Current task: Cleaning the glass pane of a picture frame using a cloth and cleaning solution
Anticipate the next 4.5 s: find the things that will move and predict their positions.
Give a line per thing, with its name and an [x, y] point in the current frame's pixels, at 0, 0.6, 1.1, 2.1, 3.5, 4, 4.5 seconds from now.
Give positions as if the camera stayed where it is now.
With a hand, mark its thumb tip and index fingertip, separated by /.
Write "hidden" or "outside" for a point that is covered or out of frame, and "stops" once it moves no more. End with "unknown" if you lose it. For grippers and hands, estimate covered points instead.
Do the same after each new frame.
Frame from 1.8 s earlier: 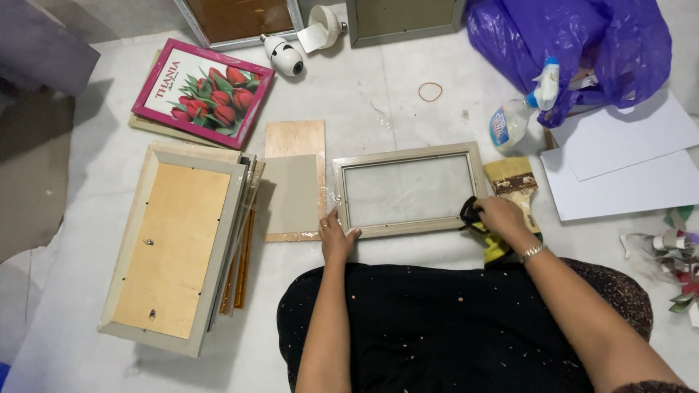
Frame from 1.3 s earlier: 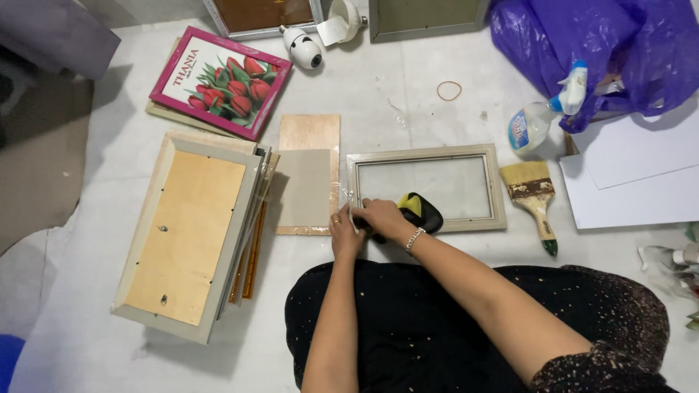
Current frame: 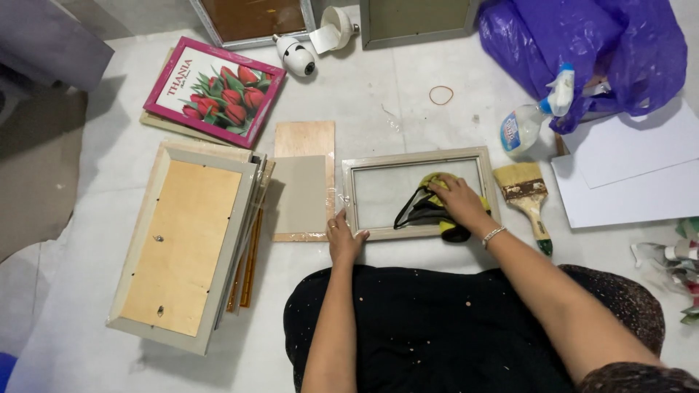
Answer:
yellow and black cloth: [439, 205] [377, 204] [460, 199] [393, 200] [463, 203] [402, 207] [472, 216]
right hand: [437, 196]/[427, 183] [362, 200]/[353, 189] [463, 185]/[463, 169] [371, 196]/[361, 184] [470, 182]/[465, 176] [375, 198]/[370, 186] [476, 197]/[471, 191]

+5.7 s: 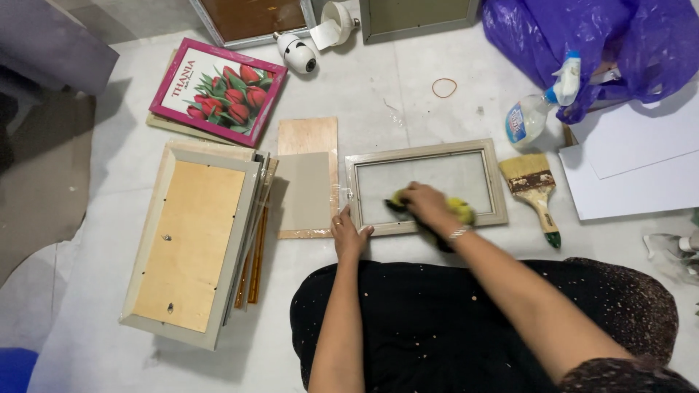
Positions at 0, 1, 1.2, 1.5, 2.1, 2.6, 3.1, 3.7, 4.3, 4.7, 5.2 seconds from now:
yellow and black cloth: [439, 213] [415, 210] [402, 210] [473, 215] [449, 211] [486, 222] [472, 191] [464, 191] [457, 195] [435, 206] [419, 203]
right hand: [410, 206]/[400, 200] [386, 208]/[381, 208] [371, 210]/[367, 213] [453, 198]/[450, 201] [421, 200]/[417, 203] [483, 206]/[476, 203] [463, 169]/[463, 162] [455, 168]/[452, 159] [437, 173]/[431, 164] [400, 201]/[389, 196] [384, 210]/[370, 206]

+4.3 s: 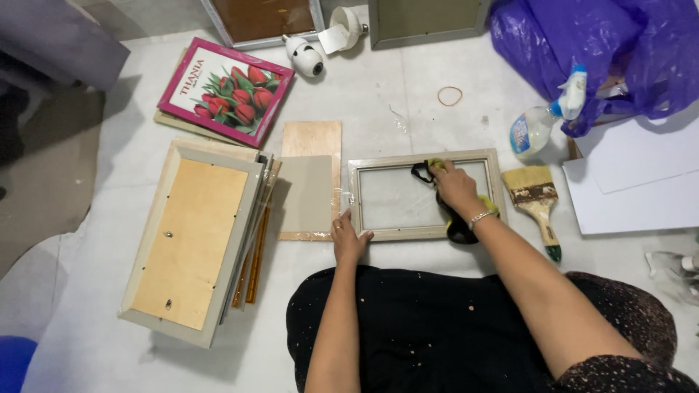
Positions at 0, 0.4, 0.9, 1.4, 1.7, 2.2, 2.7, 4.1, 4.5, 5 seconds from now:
yellow and black cloth: [457, 203] [433, 214] [418, 210] [416, 213] [407, 188] [415, 208] [409, 215] [364, 219] [361, 218] [394, 217]
left hand: [372, 234]/[348, 211] [372, 233]/[348, 210] [373, 233]/[349, 210] [372, 233]/[349, 209] [374, 232]/[349, 210] [370, 231]/[349, 207] [417, 216]/[395, 186] [374, 216]/[380, 201] [373, 219]/[375, 200] [412, 209]/[418, 192]
right hand: [436, 180]/[431, 171] [399, 208]/[388, 202] [382, 216]/[369, 211] [384, 230]/[370, 227] [379, 181]/[366, 176] [392, 208]/[380, 200] [431, 214]/[428, 200] [491, 219]/[501, 209] [500, 210]/[506, 200] [500, 216]/[509, 199]

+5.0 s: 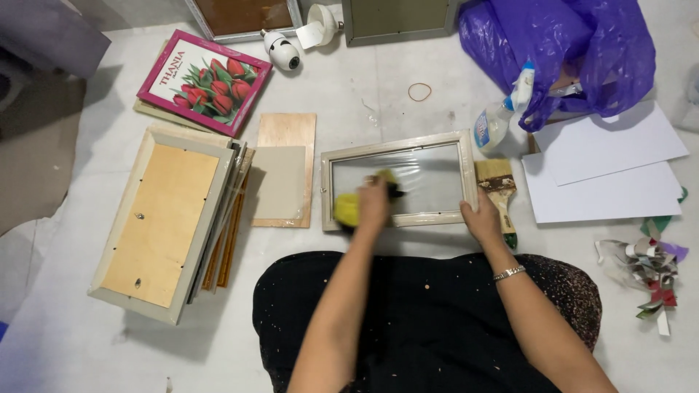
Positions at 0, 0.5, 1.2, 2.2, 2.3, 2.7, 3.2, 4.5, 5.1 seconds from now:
yellow and black cloth: [362, 203] [334, 200] [373, 187] [332, 191] [335, 191] [332, 191] [424, 177] [388, 174] [366, 174]
left hand: [379, 195]/[385, 179] [348, 195]/[355, 185] [393, 182]/[397, 176] [337, 178]/[331, 162] [347, 180]/[336, 163] [347, 177]/[332, 161] [461, 173]/[450, 147] [419, 170]/[430, 163] [396, 167]/[408, 155]

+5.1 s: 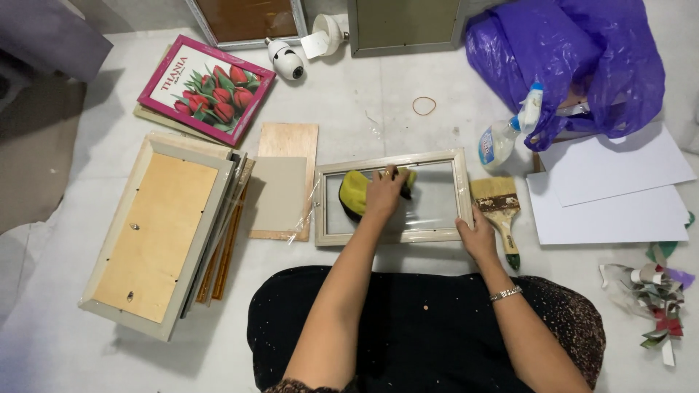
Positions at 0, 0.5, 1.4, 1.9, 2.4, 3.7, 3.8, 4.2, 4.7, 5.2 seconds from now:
yellow and black cloth: [366, 191] [350, 195] [340, 196] [329, 213] [331, 230] [327, 219] [329, 226] [338, 222] [341, 224] [337, 213]
left hand: [396, 186]/[408, 174] [379, 191]/[389, 176] [365, 187]/[379, 173] [356, 213]/[367, 204] [356, 233]/[365, 218] [341, 197]/[328, 185] [348, 209]/[334, 198] [349, 202]/[339, 189] [346, 206]/[334, 199] [342, 189]/[328, 180]

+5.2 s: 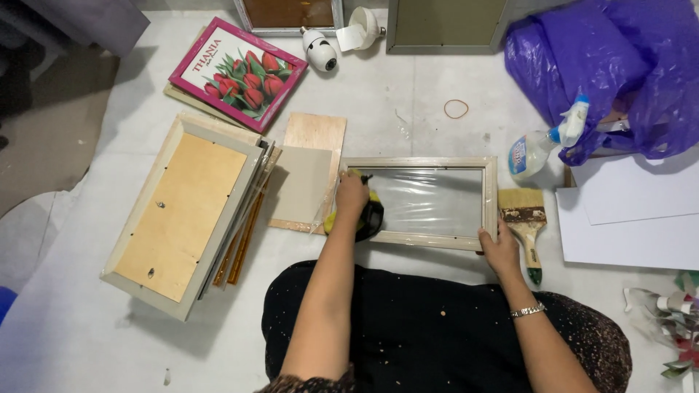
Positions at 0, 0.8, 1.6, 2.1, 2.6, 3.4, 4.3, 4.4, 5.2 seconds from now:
yellow and black cloth: [356, 211] [354, 215] [348, 226] [359, 225] [370, 203] [402, 210] [419, 212] [420, 199] [428, 195]
left hand: [363, 187]/[350, 177] [367, 198]/[362, 178] [367, 210]/[367, 193] [398, 236]/[406, 221] [405, 197]/[421, 187] [443, 226]/[452, 211] [455, 218]/[475, 208] [458, 187]/[476, 177] [470, 180]/[480, 171]

